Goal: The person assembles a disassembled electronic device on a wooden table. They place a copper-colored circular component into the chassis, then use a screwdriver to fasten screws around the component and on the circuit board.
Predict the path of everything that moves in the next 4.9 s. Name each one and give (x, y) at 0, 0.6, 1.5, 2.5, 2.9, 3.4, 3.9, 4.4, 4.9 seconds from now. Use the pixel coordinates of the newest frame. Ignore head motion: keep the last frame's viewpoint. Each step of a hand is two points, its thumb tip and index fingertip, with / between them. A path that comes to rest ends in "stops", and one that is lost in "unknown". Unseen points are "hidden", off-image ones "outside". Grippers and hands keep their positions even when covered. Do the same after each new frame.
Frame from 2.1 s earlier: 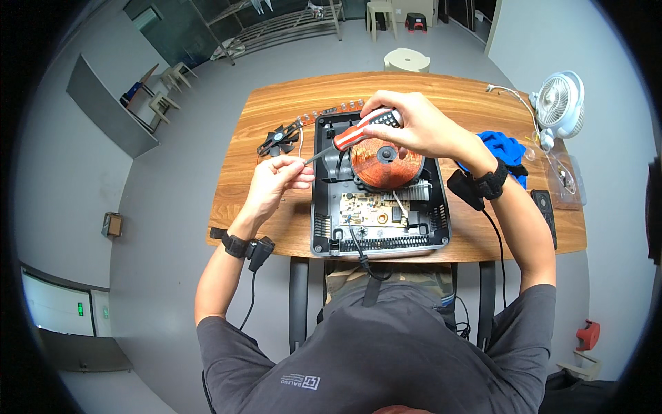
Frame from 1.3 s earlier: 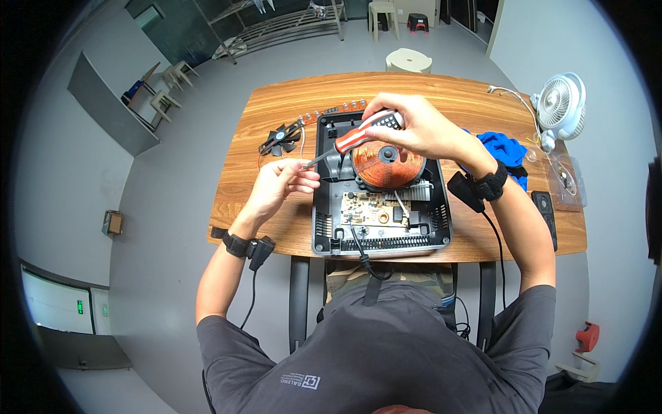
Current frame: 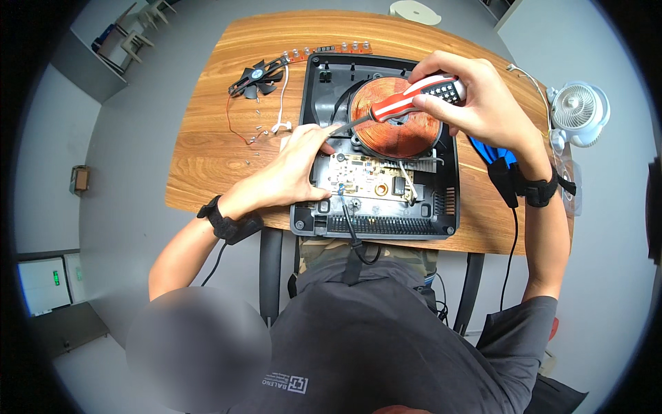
red and white screwdriver: (398, 105) (368, 124) (346, 125) (330, 113) (336, 119) (342, 122) (340, 127) (333, 132) (328, 129)
small metal screw: (328, 136) (333, 156) (333, 158) hidden hidden hidden hidden hidden hidden
left hand: (324, 192)/(341, 127) (325, 193)/(342, 125) (326, 194)/(338, 129) (324, 196)/(329, 150) (323, 196)/(337, 140) (328, 193)/(336, 129) (327, 191)/(333, 124) (327, 192)/(333, 129) (325, 189)/(327, 143)
right hand: (416, 101)/(414, 84) (383, 126)/(381, 101) (355, 131)/(356, 105) (330, 121)/(321, 97) (344, 122)/(339, 97) (343, 107)/(333, 80) (324, 107)/(355, 84) (317, 106)/(335, 79) (303, 121)/(310, 82)

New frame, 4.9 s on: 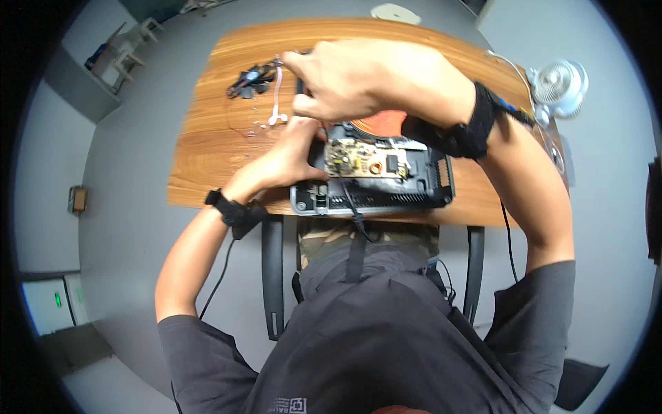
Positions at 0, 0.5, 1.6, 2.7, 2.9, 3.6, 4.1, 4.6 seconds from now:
red and white screwdriver: (320, 112) (315, 112) (336, 114) (340, 116) (333, 117) (323, 117) (326, 122) (325, 126)
left hand: (321, 175)/(320, 132) (304, 175)/(320, 112) (314, 177)/(316, 135) (317, 178)/(314, 139) (321, 178)/(319, 137) (320, 178)/(320, 136) (319, 176)/(327, 118) (318, 178)/(323, 129)
right hand: (297, 102)/(302, 70) (284, 97)/(305, 91) (330, 94)/(340, 90) (358, 95)/(342, 94) (326, 96)/(323, 92) (305, 92)/(308, 86) (314, 101)/(296, 83) (311, 105)/(313, 84)

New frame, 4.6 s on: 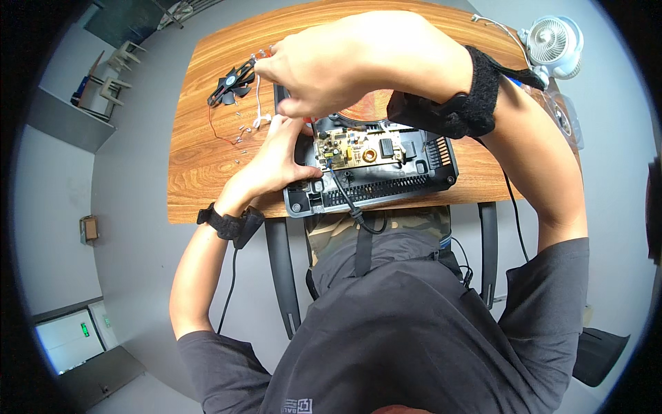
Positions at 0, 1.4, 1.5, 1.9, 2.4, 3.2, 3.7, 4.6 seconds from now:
red and white screwdriver: (308, 121) (308, 123) (305, 124) (306, 115) (310, 121) (310, 117) (305, 99) (387, 82)
left hand: (315, 174)/(313, 123) (317, 173)/(318, 109) (316, 173)/(317, 110) (318, 174)/(321, 110) (316, 173)/(320, 109) (313, 175)/(319, 111) (315, 176)/(318, 115) (340, 109)/(339, 96)
right hand: (288, 102)/(288, 79) (305, 100)/(303, 91) (305, 101)/(304, 92) (290, 103)/(304, 93) (301, 115)/(304, 87) (288, 110)/(303, 94) (292, 91)/(313, 80) (413, 80)/(405, 74)

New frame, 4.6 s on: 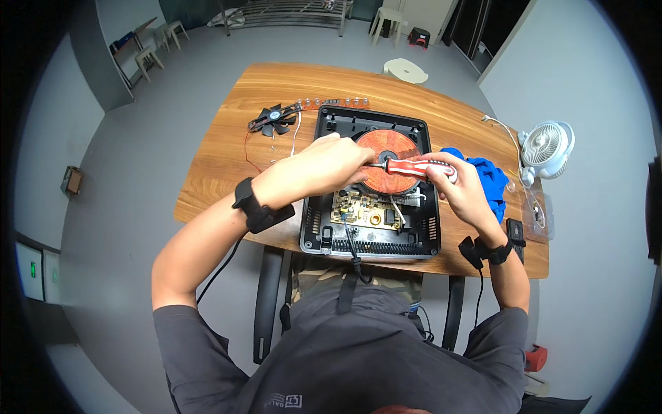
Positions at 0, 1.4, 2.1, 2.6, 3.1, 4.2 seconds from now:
red and white screwdriver: (408, 167) (445, 203) (446, 212) (449, 217) stops
left hand: (364, 176)/(365, 165) (350, 188)/(375, 143) (358, 188)/(378, 140) (351, 145)/(347, 129) (349, 147)/(344, 134) (357, 161)/(349, 137)
right hand: (426, 169)/(420, 162) (440, 211)/(450, 208) (440, 196)/(453, 205) (419, 163)/(426, 158) (414, 164)/(419, 158) (412, 162)/(414, 156)

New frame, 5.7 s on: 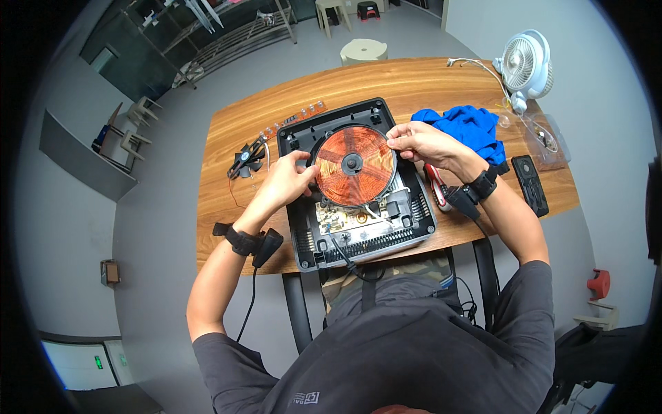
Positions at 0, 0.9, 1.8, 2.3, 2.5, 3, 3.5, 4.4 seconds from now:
round copper induction coil: (353, 165) (360, 192) (349, 199) stops
left hand: (318, 168)/(308, 158) (334, 205)/(316, 204) (327, 214)/(306, 214) (325, 216)/(304, 218) stops
right hand: (385, 143)/(387, 146) (387, 169)/(385, 167) (393, 168)/(373, 158) (389, 173)/(374, 165) (387, 174)/(379, 163) (381, 172)/(375, 165) (381, 172)/(376, 165) (387, 170)/(376, 159)

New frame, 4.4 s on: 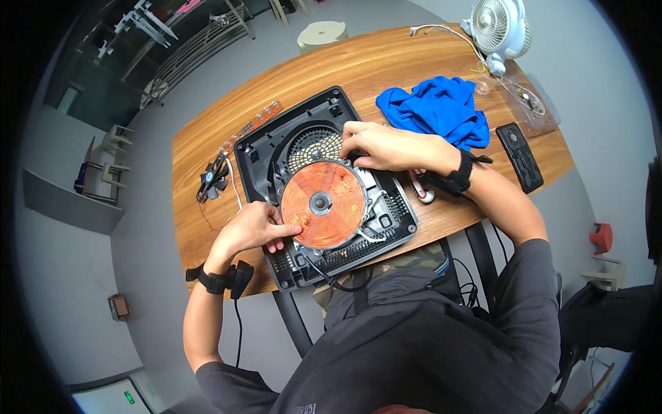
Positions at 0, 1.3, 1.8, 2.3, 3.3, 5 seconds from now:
red and white screwdriver: (417, 181) (410, 166) (408, 163) stops
left hand: (298, 228)/(280, 236) (299, 207)/(288, 218) (235, 226)/(230, 227) (240, 239)/(235, 235) (230, 228)/(231, 222) (218, 208)/(216, 207)
right hand: (356, 166)/(342, 155) (405, 164)/(414, 146) (404, 165)/(412, 145) stops

